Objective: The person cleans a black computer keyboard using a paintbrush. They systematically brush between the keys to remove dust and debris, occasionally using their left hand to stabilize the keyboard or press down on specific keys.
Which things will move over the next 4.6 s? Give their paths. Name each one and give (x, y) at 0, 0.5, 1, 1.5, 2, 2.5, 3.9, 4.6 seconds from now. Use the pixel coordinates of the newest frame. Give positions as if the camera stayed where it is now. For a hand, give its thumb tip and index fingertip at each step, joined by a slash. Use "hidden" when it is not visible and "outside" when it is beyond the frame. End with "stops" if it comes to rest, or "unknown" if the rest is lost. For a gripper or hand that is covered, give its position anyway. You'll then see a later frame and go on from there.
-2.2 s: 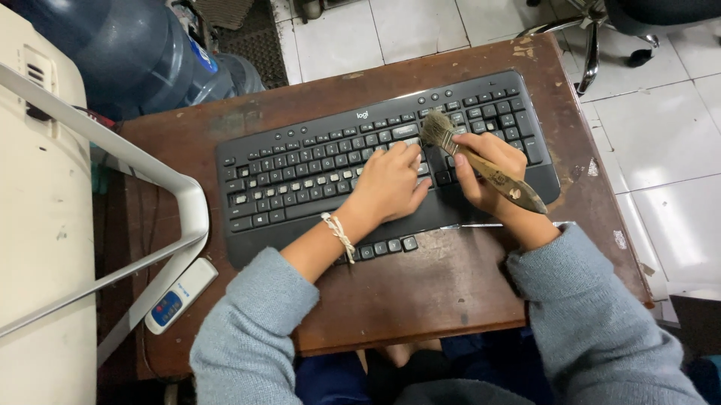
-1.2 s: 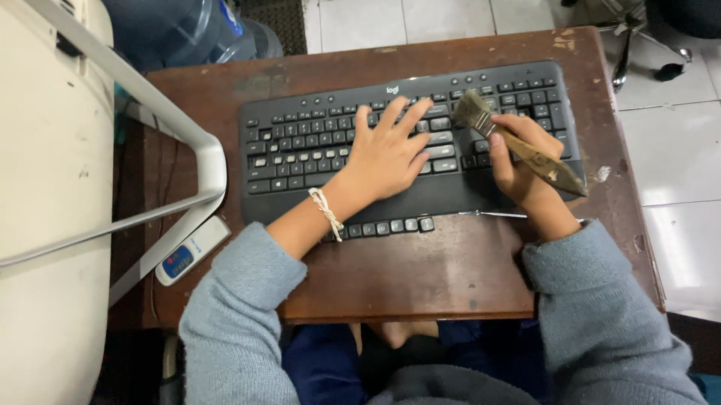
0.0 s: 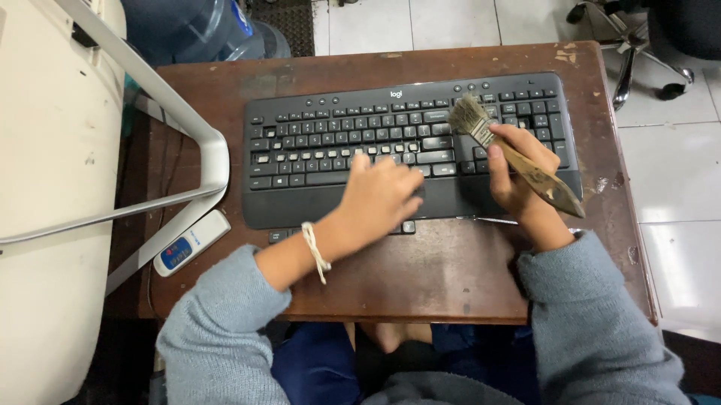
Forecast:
wooden-handled paintbrush: (514, 156) (493, 174) (488, 175) (488, 172) (483, 187) (479, 184) (501, 172) (498, 176)
black keycap: hidden (399, 156) (397, 152) (403, 136) (406, 137) (405, 142) (413, 137) (409, 146)
left hand: (413, 202)/(416, 185) (401, 168)/(401, 147) (402, 165)/(401, 144) (400, 148)/(401, 127) (398, 142)/(413, 123) (407, 149)/(422, 129) (400, 139)/(416, 124) (403, 154)/(410, 131)
right hand: (494, 143)/(488, 127) (473, 169)/(467, 144) (457, 171)/(453, 149) (466, 167)/(467, 138) (457, 180)/(454, 159) (460, 180)/(454, 157) (481, 162)/(478, 140) (472, 171)/(474, 145)

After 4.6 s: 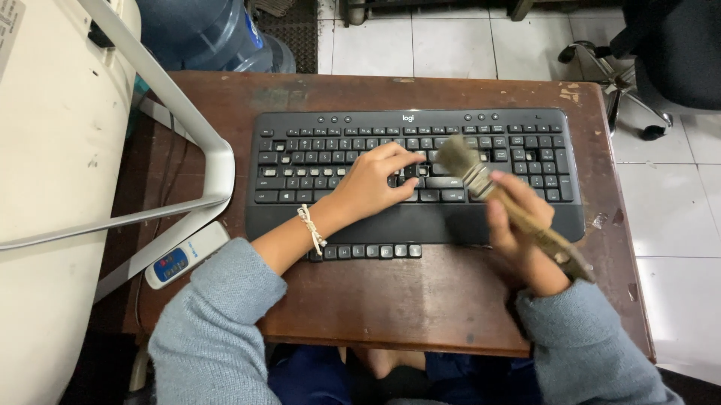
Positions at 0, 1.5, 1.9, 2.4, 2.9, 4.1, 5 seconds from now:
wooden-handled paintbrush: (510, 208) (485, 227) (495, 217) (494, 224) (522, 204) (514, 212) (511, 215)
left hand: (414, 179)/(423, 157) (412, 178)/(423, 141) (419, 177)/(431, 157) (423, 167)/(432, 150) (422, 171)/(426, 158) (423, 173)/(421, 172) (428, 195)/(417, 194)
right hand: (485, 202)/(488, 176) (457, 218)/(456, 195) (471, 209)/(471, 186) (473, 213)/(478, 190) (507, 192)/(511, 166) (489, 198)/(492, 178) (487, 200)/(487, 179)

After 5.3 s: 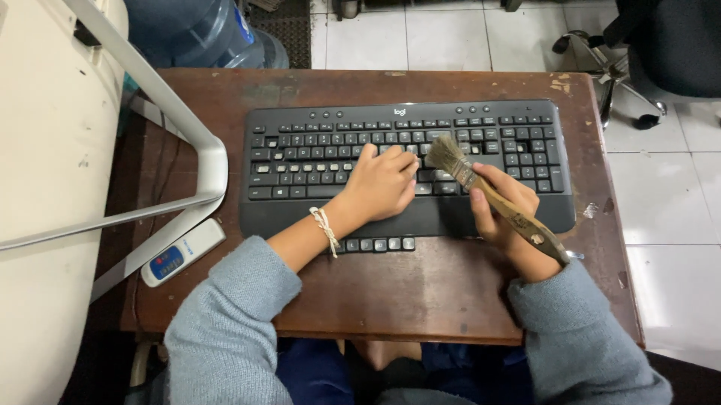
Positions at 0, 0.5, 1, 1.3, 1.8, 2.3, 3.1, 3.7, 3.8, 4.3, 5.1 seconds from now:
wooden-handled paintbrush: (497, 201) (491, 200) (489, 201) (494, 201) (468, 229) (458, 236) (460, 225) (471, 224) (464, 235) (466, 223) (450, 235)
black keycap: (408, 243) (408, 243) (404, 218) (402, 203) (398, 178) (392, 183) (391, 179) (403, 182) (400, 183) (402, 178) (392, 178)
left hand: (413, 182)/(410, 171) (412, 203)/(409, 192) (407, 260)/(410, 242) (410, 245)/(415, 234) (401, 190)/(405, 167) (388, 188)/(397, 168) (390, 194)/(395, 161) (406, 194)/(408, 157) (405, 195)/(411, 154) (401, 190)/(404, 151) (394, 186)/(401, 151)
right hand: (474, 189)/(474, 169) (471, 189)/(468, 168) (468, 190)/(466, 170) (471, 190)/(472, 167) (447, 222)/(445, 199) (434, 231)/(427, 208) (440, 226)/(437, 196) (452, 221)/(453, 190) (440, 234)/(438, 204) (446, 219)/(447, 189) (425, 229)/(423, 204)

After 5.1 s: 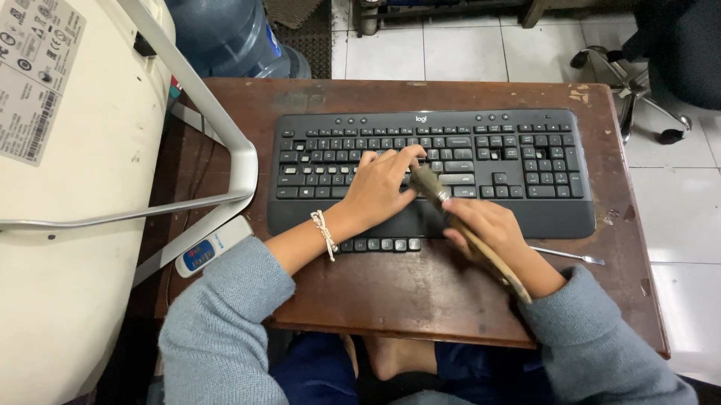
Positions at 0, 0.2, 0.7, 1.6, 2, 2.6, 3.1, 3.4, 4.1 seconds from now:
wooden-handled paintbrush: (469, 234) (482, 229) (487, 220) (492, 214) (501, 214) (483, 239) (489, 228) (508, 214) (504, 218)
black keycap: (413, 179) (419, 176) (419, 175) (419, 172) (432, 174) (431, 164) (432, 166) (423, 159) (424, 166)
left hand: (414, 187)/(423, 153) (418, 188)/(423, 155) (418, 187)/(422, 157) (419, 183)/(423, 148) (424, 177)/(436, 160) (423, 166)/(433, 152) (425, 166)/(433, 153) (420, 167)/(424, 152) (421, 171)/(423, 164)
right hand: (444, 228)/(443, 204) (459, 227)/(462, 198) (469, 216)/(469, 185) (470, 209)/(474, 180) (477, 213)/(483, 181) (460, 236)/(461, 208) (466, 224)/(467, 195) (492, 207)/(493, 180) (486, 206)/(486, 184)

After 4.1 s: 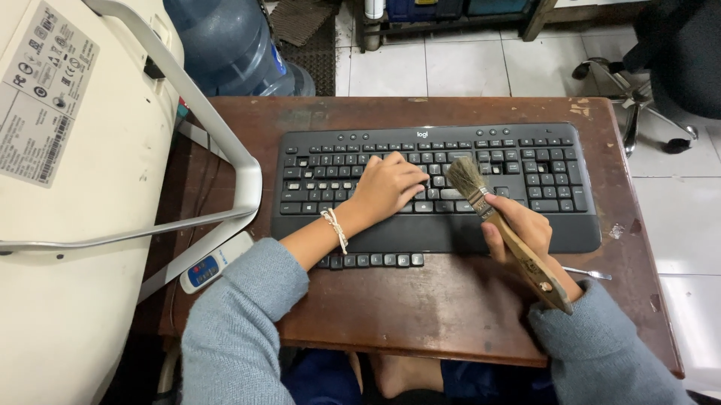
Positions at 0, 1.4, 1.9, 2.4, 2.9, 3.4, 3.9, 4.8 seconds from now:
wooden-handled paintbrush: (506, 234) (503, 237) (502, 235) (500, 238) (501, 237) (476, 263) (482, 247) (489, 258)
black keycap: (417, 260) (417, 260) (417, 260) (417, 260) (413, 232) (408, 203) (418, 203) (416, 204)
left hand: (422, 186)/(424, 180) (426, 201)/(424, 187) (415, 216)/(412, 204) (414, 270)/(413, 248) (422, 260)/(427, 245) (412, 219)/(419, 187) (419, 217)/(426, 178) (415, 216)/(428, 195)
right hand: (487, 222)/(487, 200) (479, 224)/(478, 203) (480, 221)/(478, 199) (476, 224)/(475, 203) (480, 225)/(477, 203) (451, 256)/(443, 230) (463, 240)/(461, 214) (466, 253)/(460, 225)

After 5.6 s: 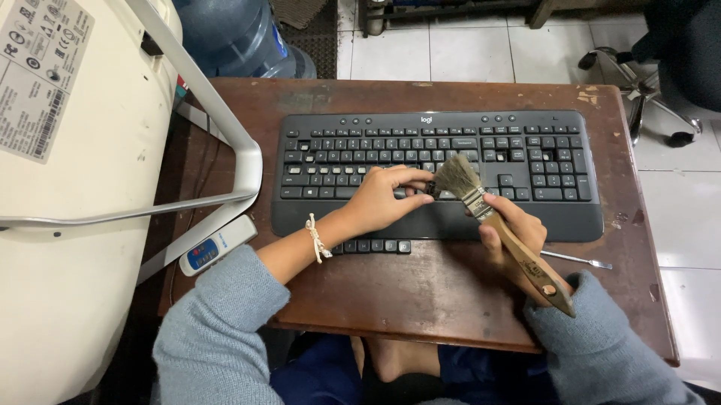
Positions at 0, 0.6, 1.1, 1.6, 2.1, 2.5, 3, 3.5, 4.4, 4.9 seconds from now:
wooden-handled paintbrush: (502, 233) (502, 247) (506, 237) (508, 236) (507, 237) (507, 236) (506, 235) stops
black keycap: (431, 188) (423, 181) (413, 158) (399, 157) (408, 160) (408, 161) (410, 167) (417, 169) (418, 170) hidden
left hand: (429, 198)/(434, 176) (425, 191)/(423, 171) (414, 169)/(414, 151) (397, 164)/(401, 150) (409, 171)/(415, 155) (409, 173)/(415, 159) (408, 175)/(413, 162) (412, 173)/(414, 164) (415, 173)/(416, 171) (415, 171)/(415, 171)
right hand: (487, 227)/(486, 197) (476, 241)/(475, 213) (484, 228)/(480, 201) (486, 224)/(483, 201) (485, 225)/(484, 203) (485, 223)/(484, 203) stops

